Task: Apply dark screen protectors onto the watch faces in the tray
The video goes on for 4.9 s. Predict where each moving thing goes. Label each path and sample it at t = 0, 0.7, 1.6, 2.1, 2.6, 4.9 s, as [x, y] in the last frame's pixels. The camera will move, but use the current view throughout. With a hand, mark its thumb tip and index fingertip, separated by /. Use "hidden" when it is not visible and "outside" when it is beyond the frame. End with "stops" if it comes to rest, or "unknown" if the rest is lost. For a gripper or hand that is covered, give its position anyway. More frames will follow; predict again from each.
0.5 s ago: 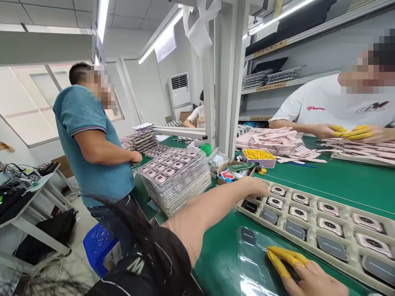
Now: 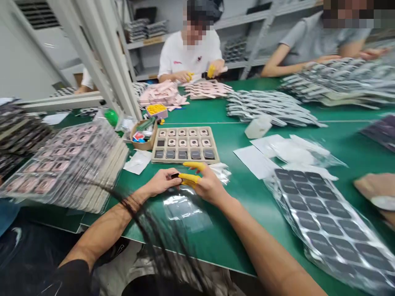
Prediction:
pink smartwatch body: [175, 176] [181, 173] [180, 178] [181, 176] [159, 155] [174, 179]
white wiping cloth: hidden [219, 170] [185, 178] [190, 172] [197, 173] hidden
left hand: [188, 183]/[183, 182] [187, 183]/[181, 169] [186, 187]/[184, 173] [185, 185]/[182, 173] [166, 163]/[159, 153] [181, 191]/[179, 178]
right hand: [185, 181]/[178, 182] [225, 169]/[230, 163] [181, 175]/[182, 174] [185, 170]/[188, 171] [190, 181]/[192, 170] unknown

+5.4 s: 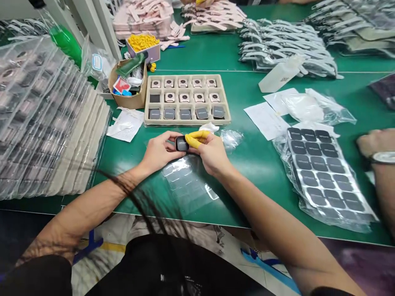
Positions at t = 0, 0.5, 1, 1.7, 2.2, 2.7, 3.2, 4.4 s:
left hand: [186, 156]/[183, 138] [185, 157]/[182, 141] [184, 156]/[182, 140] [184, 156]/[181, 141] [184, 156]/[181, 141] [184, 154]/[179, 139] [184, 151]/[175, 135] [166, 96]/[163, 89]
right hand: [183, 137]/[189, 138] [179, 141]/[188, 139] [179, 140]/[187, 139] [179, 140]/[187, 139] [179, 140]/[187, 139] [184, 141]/[189, 129] [184, 146]/[178, 133] [179, 142]/[175, 138]

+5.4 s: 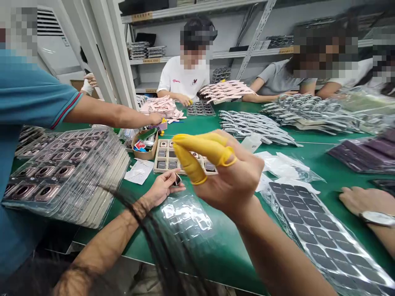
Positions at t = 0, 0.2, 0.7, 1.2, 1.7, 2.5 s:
pink smartwatch body: [177, 178] [178, 185] [183, 189] [182, 183] [178, 188] [184, 186]
white wiping cloth: [205, 179] [205, 179] [205, 179] [205, 179] [177, 184] [186, 182]
right hand: [182, 161]/[175, 150] [190, 183]/[184, 175] [187, 191]/[188, 194] [217, 182]/[217, 180] [184, 187]/[183, 184] [187, 184]/[187, 183]

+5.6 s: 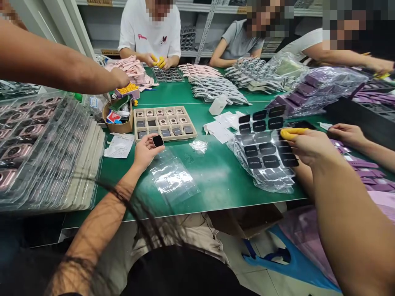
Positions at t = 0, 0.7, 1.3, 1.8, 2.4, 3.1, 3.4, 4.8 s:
pink smartwatch body: [158, 141] [170, 153] [171, 154] [173, 154] [174, 156] [175, 155] [175, 156] [171, 153]
sheet of dark screen protectors: [267, 138] [167, 181] stops
dark screen protector: hidden [185, 190] [182, 185] [178, 154] [175, 153] [176, 153] [176, 153] [171, 153]
left hand: [166, 147]/[156, 137] [177, 160]/[170, 149] [176, 162]/[171, 151] [178, 162]/[174, 149] [183, 163]/[176, 150] [183, 163]/[176, 151] [184, 163]/[176, 151] [179, 160]/[170, 149]
right hand: [274, 120]/[265, 130] [182, 177]/[179, 166] [183, 181]/[183, 186] [175, 150]/[180, 149] [174, 151]/[178, 150] [174, 150]/[179, 150] [175, 149]/[178, 150] [178, 152]/[173, 144]

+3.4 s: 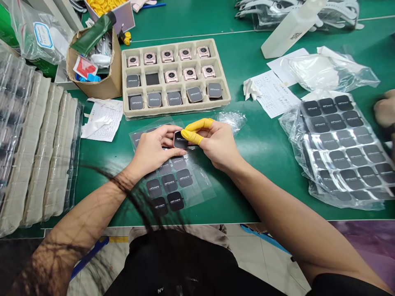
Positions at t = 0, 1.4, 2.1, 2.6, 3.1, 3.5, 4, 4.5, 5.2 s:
pink smartwatch body: [180, 140] [175, 136] [149, 82] stops
pink smartwatch body: [171, 76] [171, 76] [168, 78] [166, 79] [172, 130] [171, 135] [166, 129] stops
white wiping cloth: [251, 89] [251, 89] [251, 89] [251, 89] [251, 89] [251, 89] [251, 89] [251, 89] [257, 81]
dark screen protector: [181, 140] [174, 136] [148, 82] stops
left hand: [193, 156]/[183, 131] [185, 150]/[173, 129] [179, 141]/[166, 122] [173, 139]/[168, 127] [181, 146]/[163, 114] [184, 149]/[173, 128] [179, 143]/[167, 123] [178, 144]/[169, 126] [180, 143]/[170, 125]
right hand: [179, 136]/[187, 132] [186, 134]/[179, 119] [143, 68]/[153, 68] [165, 81]/[168, 76] [169, 139]/[176, 118] [179, 133]/[184, 132] [192, 167]/[194, 155] [218, 120]/[217, 120] [249, 84]/[250, 84]

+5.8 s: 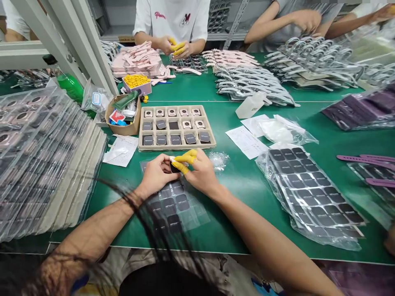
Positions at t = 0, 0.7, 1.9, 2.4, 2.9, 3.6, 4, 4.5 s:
white wiping cloth: [173, 160] [192, 157] [197, 171] [197, 171] [197, 171] [197, 171] hidden hidden
dark screen protector: [174, 223] [174, 223] hidden hidden hidden [186, 163] [177, 169] [178, 169]
right hand: [177, 165]/[174, 164] [190, 160]/[191, 160] unknown

